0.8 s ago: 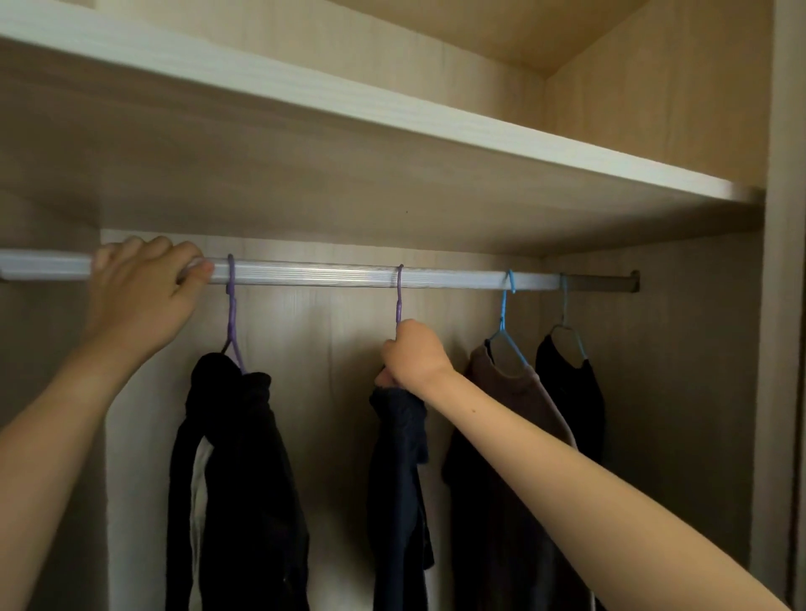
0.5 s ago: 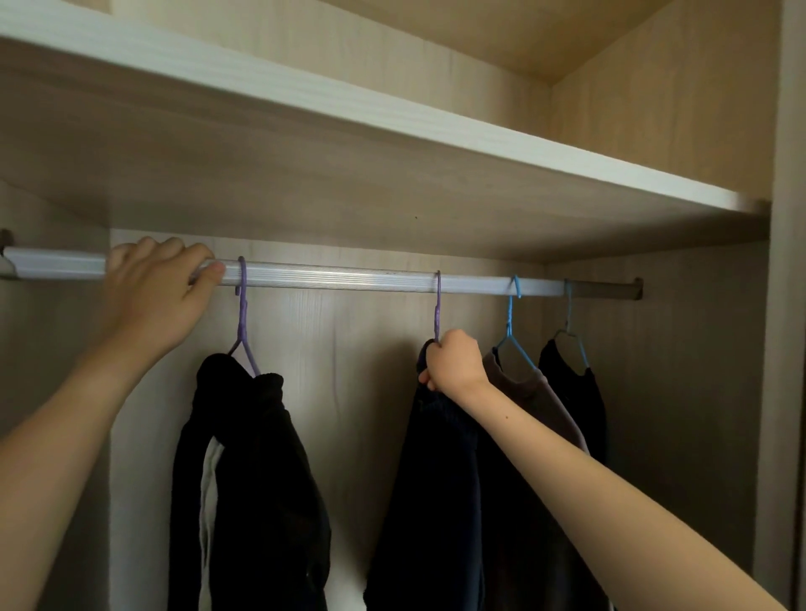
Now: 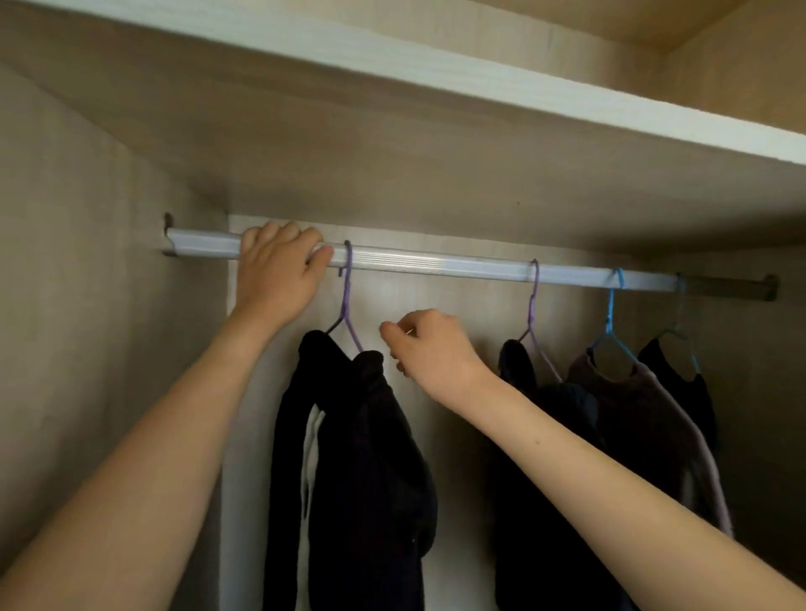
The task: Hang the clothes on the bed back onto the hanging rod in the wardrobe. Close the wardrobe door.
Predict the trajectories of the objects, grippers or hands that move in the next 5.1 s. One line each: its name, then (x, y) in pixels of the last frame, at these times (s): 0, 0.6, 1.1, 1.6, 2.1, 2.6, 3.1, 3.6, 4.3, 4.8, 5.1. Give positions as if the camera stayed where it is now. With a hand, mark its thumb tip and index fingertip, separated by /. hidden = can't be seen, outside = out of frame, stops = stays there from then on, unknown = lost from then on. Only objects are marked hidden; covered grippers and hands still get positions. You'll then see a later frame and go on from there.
black drawstring pants on purple hanger: (355, 479) (382, 493) (436, 502) (415, 526) outside outside outside outside outside outside hidden
left hand: (323, 247)/(314, 253) (324, 246)/(315, 252) (324, 246)/(315, 252) (309, 284)/(312, 255) outside outside outside outside outside unknown
right hand: (385, 321)/(396, 353) (403, 342)/(410, 349) (452, 344)/(456, 350) (448, 376)/(432, 395) outside outside outside outside outside outside outside

